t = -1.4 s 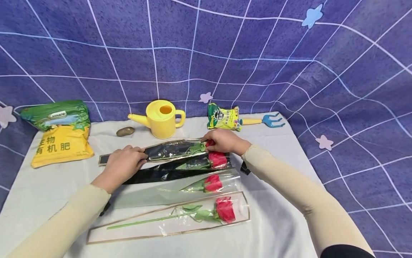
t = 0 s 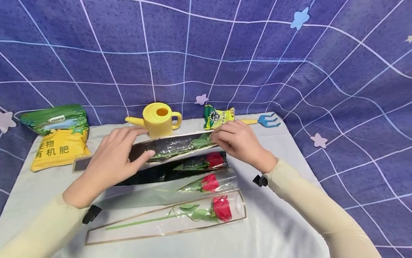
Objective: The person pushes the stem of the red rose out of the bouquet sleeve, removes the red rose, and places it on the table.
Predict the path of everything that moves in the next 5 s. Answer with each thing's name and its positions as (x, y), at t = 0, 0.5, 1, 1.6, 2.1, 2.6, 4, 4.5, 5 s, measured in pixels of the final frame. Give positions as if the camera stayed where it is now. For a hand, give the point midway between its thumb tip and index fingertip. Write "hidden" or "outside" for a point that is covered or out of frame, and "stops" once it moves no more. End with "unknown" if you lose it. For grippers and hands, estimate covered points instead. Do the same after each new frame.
black bouquet sleeve with gold trim: (158, 149) (173, 157) (178, 140) (181, 143) (185, 144) (186, 141) (181, 143) (181, 146) (179, 143)
small ruffled red rose: (194, 145) (197, 145) (200, 128) (207, 130) (212, 128) (220, 119) (222, 123) (223, 119) (212, 120)
left hand: (147, 145) (157, 170) (161, 158) (166, 161) (171, 156) (166, 161) (167, 165) (167, 167) (170, 166)
right hand: (208, 139) (209, 135) (216, 134) (205, 140) (200, 142) (208, 135) (193, 142) (200, 139) (206, 133)

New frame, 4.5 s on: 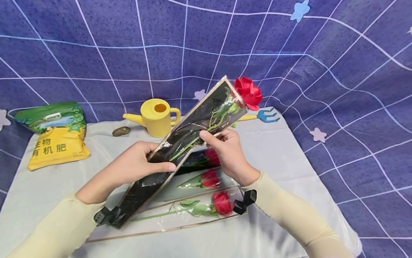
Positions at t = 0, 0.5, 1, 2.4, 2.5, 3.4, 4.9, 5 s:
black bouquet sleeve with gold trim: (180, 143) (178, 140) (178, 143) (183, 137) (185, 134) (178, 146) (169, 153) (164, 158)
small ruffled red rose: (222, 115) (211, 116) (211, 119) (229, 115) (234, 109) (229, 117) (232, 117) (241, 114)
left hand: (166, 165) (169, 163) (165, 163) (157, 166) (161, 165) (174, 158) (160, 167) (155, 171)
right hand: (199, 136) (205, 129) (197, 136) (209, 130) (212, 127) (198, 138) (236, 114) (245, 111)

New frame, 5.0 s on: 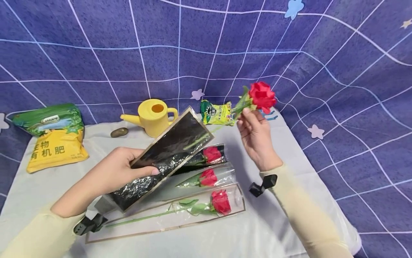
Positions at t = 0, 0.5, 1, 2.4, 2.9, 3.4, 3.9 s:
black bouquet sleeve with gold trim: (161, 158) (157, 181) (158, 183) (166, 151) (163, 140) (163, 144) (161, 143)
small ruffled red rose: (236, 113) (264, 129) (278, 141) stops
plain black bouquet sleeve: (193, 162) (193, 162) (193, 162) (193, 162) (193, 162) (193, 162) (163, 164)
large leafy red rose: (196, 159) (196, 159) (196, 159) (196, 159) (196, 159) (196, 159) (188, 158)
left hand: (152, 170) (143, 190) (141, 194) (125, 165) (106, 147) (113, 148) (151, 163)
right hand: (241, 109) (262, 122) (274, 136) (216, 131) (215, 129) (214, 131) (196, 153)

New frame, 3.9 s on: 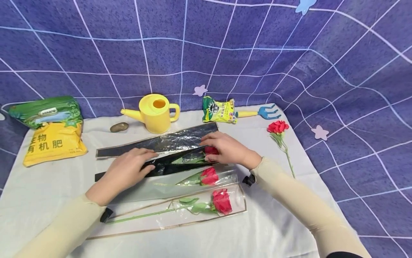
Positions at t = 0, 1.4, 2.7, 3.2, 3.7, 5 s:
plain black bouquet sleeve: (166, 165) (166, 153) (175, 150) (169, 157) (168, 156) (174, 156)
large leafy red rose: (192, 158) (191, 146) (196, 127) (196, 130) (205, 122) (212, 121)
left hand: (152, 160) (152, 153) (161, 159) (161, 161) (160, 160) (165, 160)
right hand: (198, 151) (207, 142) (207, 126) (192, 130) (195, 130) (185, 143)

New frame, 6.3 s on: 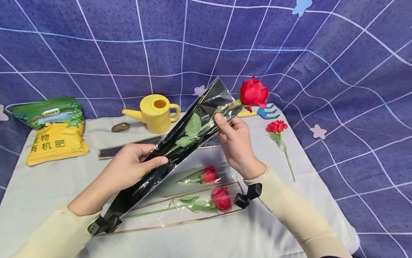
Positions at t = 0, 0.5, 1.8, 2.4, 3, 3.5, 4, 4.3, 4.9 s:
plain black bouquet sleeve: (171, 150) (172, 156) (175, 147) (169, 149) (169, 156) (164, 170) (153, 185) (155, 186) (158, 187)
large leafy red rose: (212, 118) (217, 117) (225, 115) (218, 113) (214, 126) (226, 127) (262, 126) (268, 142) (274, 142)
left hand: (153, 162) (168, 159) (166, 152) (164, 148) (159, 159) (157, 171) (141, 188) (143, 190) (149, 190)
right hand: (212, 115) (209, 123) (206, 122) (216, 120) (228, 113) (239, 109) (269, 107) (260, 128) (263, 135)

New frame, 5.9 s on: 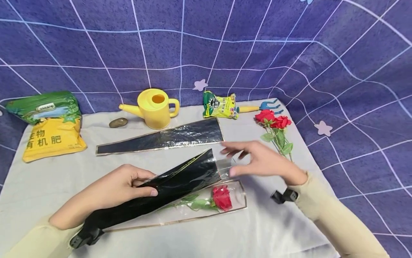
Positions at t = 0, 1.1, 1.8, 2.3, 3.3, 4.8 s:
plain black bouquet sleeve: (161, 189) (164, 152) stops
red rose in grey translucent sleeve: (223, 168) (223, 168) (169, 183) (168, 180) (163, 168) (189, 144)
left hand: (154, 191) (105, 159) (152, 186) (150, 187) (148, 163) (163, 169)
right hand: (222, 155) (218, 138) (204, 175) (203, 173) (212, 153) (204, 130)

